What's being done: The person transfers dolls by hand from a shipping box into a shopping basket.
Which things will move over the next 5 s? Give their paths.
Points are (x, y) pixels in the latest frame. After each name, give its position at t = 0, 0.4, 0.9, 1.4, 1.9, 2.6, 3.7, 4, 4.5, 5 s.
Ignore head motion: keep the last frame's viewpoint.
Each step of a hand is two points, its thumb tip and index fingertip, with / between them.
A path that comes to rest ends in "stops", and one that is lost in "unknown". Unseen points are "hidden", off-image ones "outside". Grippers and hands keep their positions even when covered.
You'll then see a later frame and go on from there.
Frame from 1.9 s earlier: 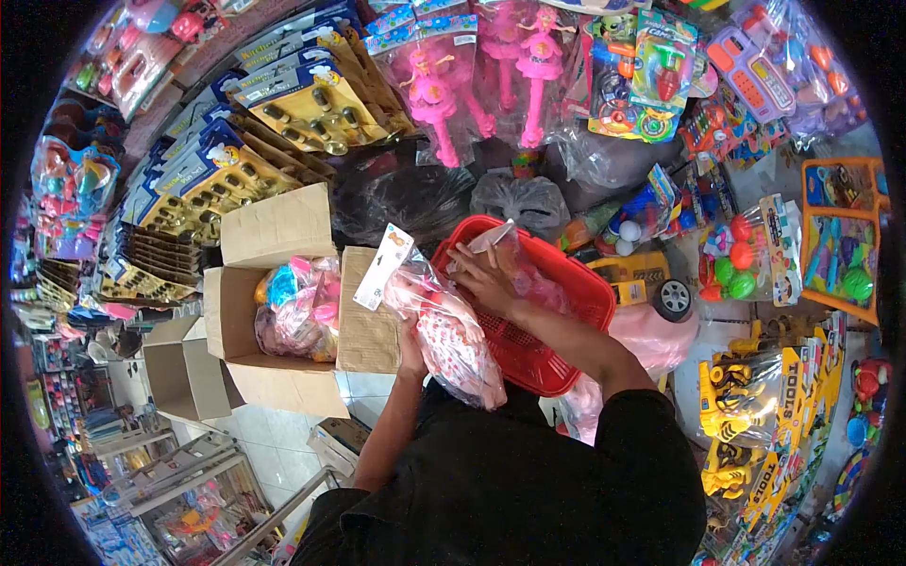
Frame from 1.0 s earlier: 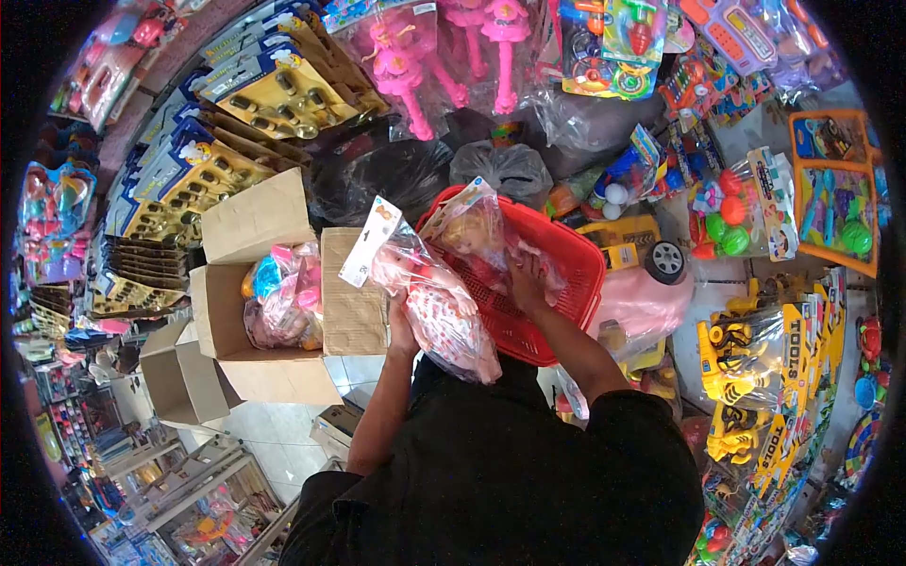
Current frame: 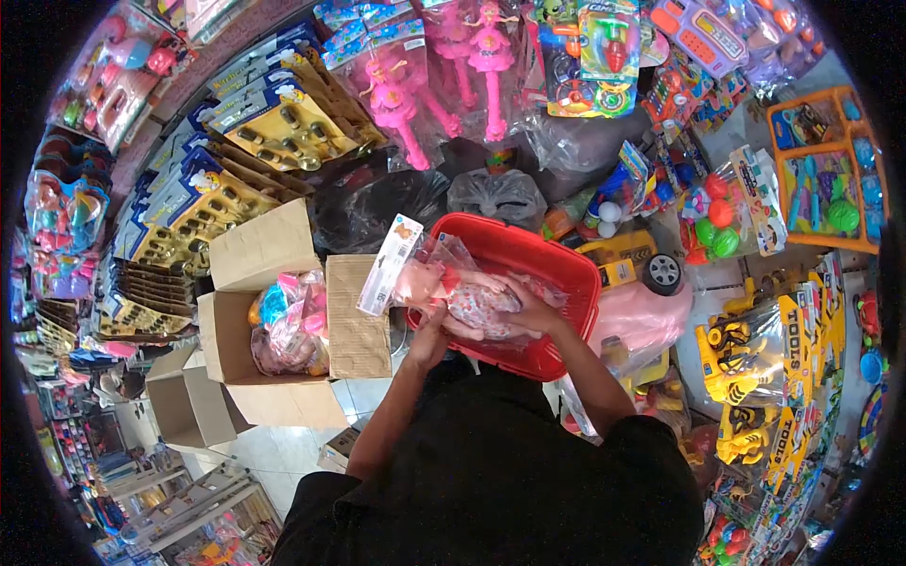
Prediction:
bagged baby doll in red-and-white dress: (464, 300) (488, 316) stops
bagged baby doll in orange floral dress: (290, 340) (290, 340) (290, 340) (290, 340) (290, 340) (290, 340) (283, 343) (257, 342) (224, 339) (222, 340)
left hand: (440, 302)/(451, 292) (452, 331)/(466, 334) (442, 333)/(454, 331) (436, 397)/(437, 397) (391, 470)/(398, 465) (269, 452)/(275, 447) (278, 354)/(262, 328) (249, 357)/(240, 342) (209, 360)/(216, 345) (200, 359)/(211, 341)
right hand: (495, 317)/(495, 281) (518, 333)/(520, 303) (468, 340)/(477, 332) (442, 407)/(446, 400) (434, 432)/(440, 428) (274, 477)/(274, 469) (280, 347)/(277, 337) (250, 351)/(247, 341) (278, 322)/(292, 288) (267, 321)/(279, 313)

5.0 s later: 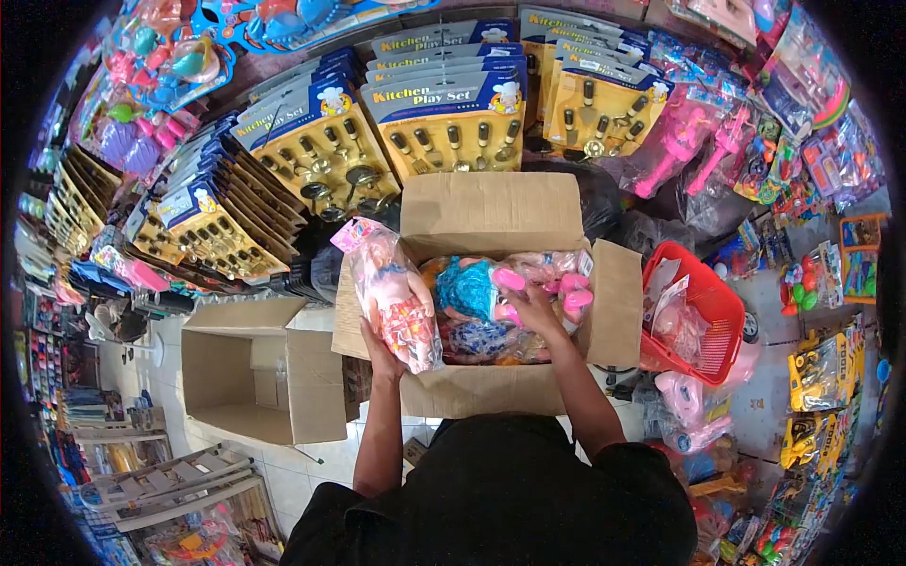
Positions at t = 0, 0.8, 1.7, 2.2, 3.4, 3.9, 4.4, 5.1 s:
bagged baby doll in orange floral dress: (398, 301) (410, 309) (558, 356) (639, 378) (674, 329) (678, 326) (680, 320) (682, 318)
bagged doll in turquoise dress: (470, 287) (527, 267) (546, 352) (685, 370) (706, 295) (697, 283) stops
left hand: (365, 317)/(384, 297) (392, 328)/(406, 311) (482, 353)/(502, 331) (666, 385)/(672, 373) (683, 323)/(680, 321) (692, 335)/(689, 336) (697, 336)/(699, 343) (607, 439)/(598, 432)
right hand: (505, 291)/(510, 286) (614, 335)/(602, 312) (624, 418)/(670, 398) (665, 455)/(707, 428) (745, 309)/(739, 300) (729, 297)/(733, 282) (704, 351)/(713, 326) (622, 457)/(622, 452)

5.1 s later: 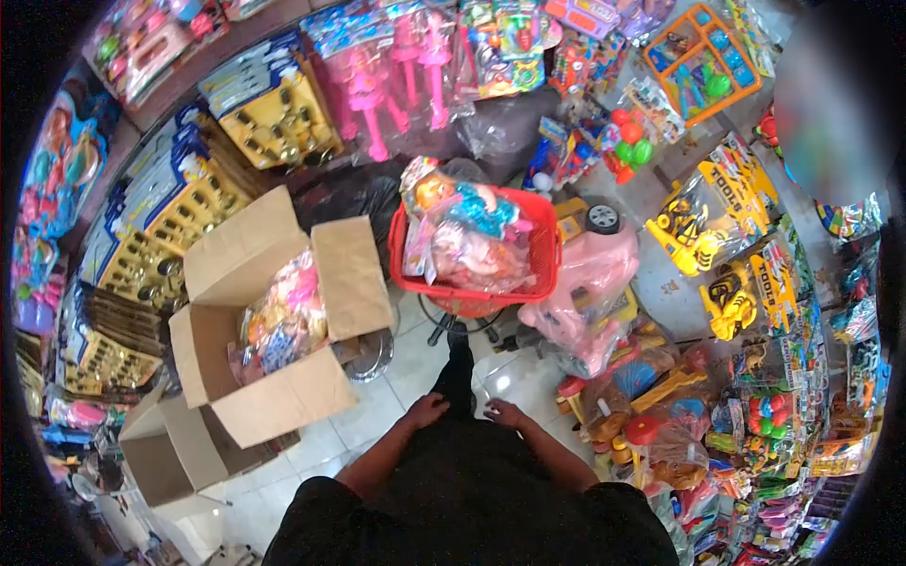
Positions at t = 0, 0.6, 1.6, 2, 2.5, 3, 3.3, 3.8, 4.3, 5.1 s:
bagged baby doll in blue floral dress: (276, 350) (276, 350) (275, 353) (289, 353) (283, 353) (266, 327) (246, 345) (251, 369) (252, 371) (248, 351)
bagged doll in gold dress: (273, 311) (273, 311) (273, 311) (273, 311) (273, 311) (276, 312) (278, 312) (280, 312) (257, 312) (222, 293)
left hand: (448, 402)/(442, 398) (372, 455)/(370, 453) (209, 372)/(208, 365) (225, 373)/(224, 374) (217, 360)/(221, 363) (212, 354)/(235, 363) (189, 356)/(201, 341) (191, 376)/(204, 359) (194, 375)/(207, 359) (188, 353)/(205, 335)
right hand: (483, 414)/(484, 409) (446, 424)/(446, 419) (242, 354)/(249, 345) (279, 350)/(287, 321) (264, 338)/(269, 335) (256, 303)/(259, 299) (242, 324)/(239, 312) (284, 303)/(278, 265) (251, 296)/(252, 295) (253, 258)/(248, 248)

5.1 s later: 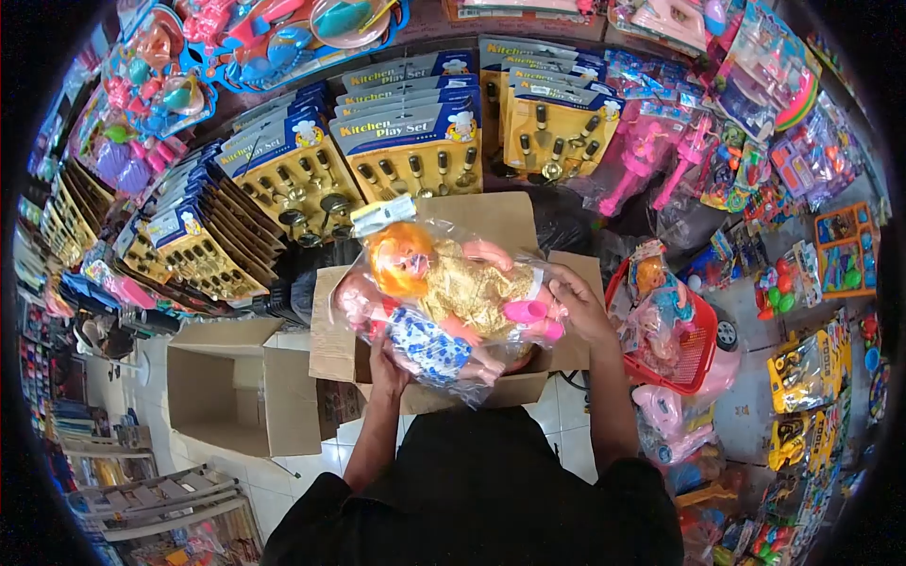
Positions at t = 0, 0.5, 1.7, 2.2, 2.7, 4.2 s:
bagged baby doll in blue floral dress: (419, 341) (462, 377) (662, 347) (653, 335) (664, 334) (654, 338)
bagged doll in gold dress: (464, 287) (520, 355) (685, 319) (679, 303) stops
left hand: (376, 329)/(401, 315) (422, 354)/(443, 340) (654, 331)/(665, 325) (642, 345)/(632, 338) (662, 353)/(671, 316) (573, 419)/(563, 416)
right hand: (554, 282)/(540, 265) (591, 398)/(581, 369) (695, 362)/(715, 324) (680, 337)/(699, 301) (669, 359)/(696, 315) (602, 425)/(595, 429)

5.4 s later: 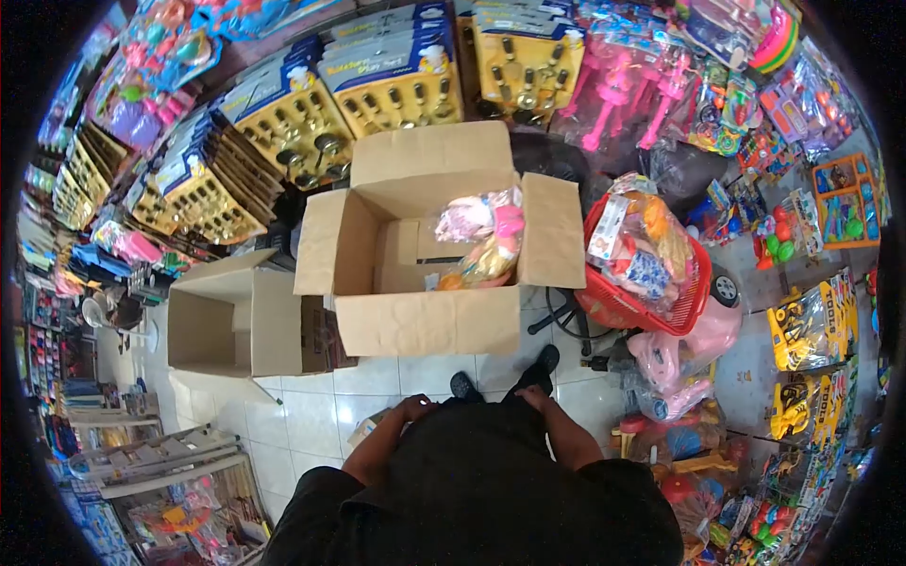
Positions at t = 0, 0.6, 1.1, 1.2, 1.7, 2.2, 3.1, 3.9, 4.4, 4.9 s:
bagged doll in gold dress: (484, 260) (484, 260) (484, 260) (484, 260) (480, 259) (458, 265) (406, 259) (413, 270) (405, 279) (426, 297)
left hand: (438, 407)/(429, 405) (423, 424)/(425, 415) (399, 339)/(416, 335) (395, 290)/(405, 280) (436, 269)/(432, 263) (435, 271)/(430, 267) (339, 229)/(392, 221) (376, 268)/(394, 254) (366, 286)/(382, 268) (373, 312)/(398, 292)
right hand: (513, 394)/(522, 396) (475, 383)/(484, 375) (466, 361)/(458, 358) (462, 313)/(456, 300) (474, 256)/(514, 222) (466, 244)/(483, 235) (426, 282)/(421, 267) (475, 214)/(487, 228) (478, 205)/(484, 217) (519, 244)/(515, 228)

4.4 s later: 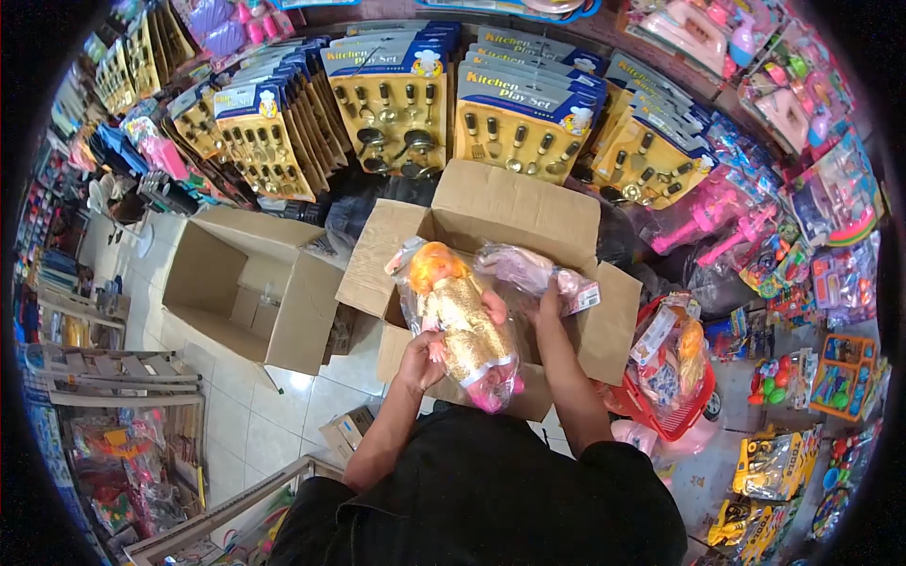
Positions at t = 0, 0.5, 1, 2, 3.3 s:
bagged doll in gold dress: (462, 323) (478, 355) (553, 383) (670, 369) (688, 386)
bagged baby doll in pink dotted dress: (532, 273) (582, 317) (638, 398) (699, 354) (716, 370)
left hand: (440, 334)/(457, 317) (442, 365)/(467, 348) (535, 389)/(556, 374) (667, 388)/(651, 391) (691, 380)/(700, 351)
right hand: (552, 274)/(547, 282) (604, 355)/(603, 335) (679, 490)/(679, 422) (702, 399)/(706, 393) (720, 393)/(732, 382)

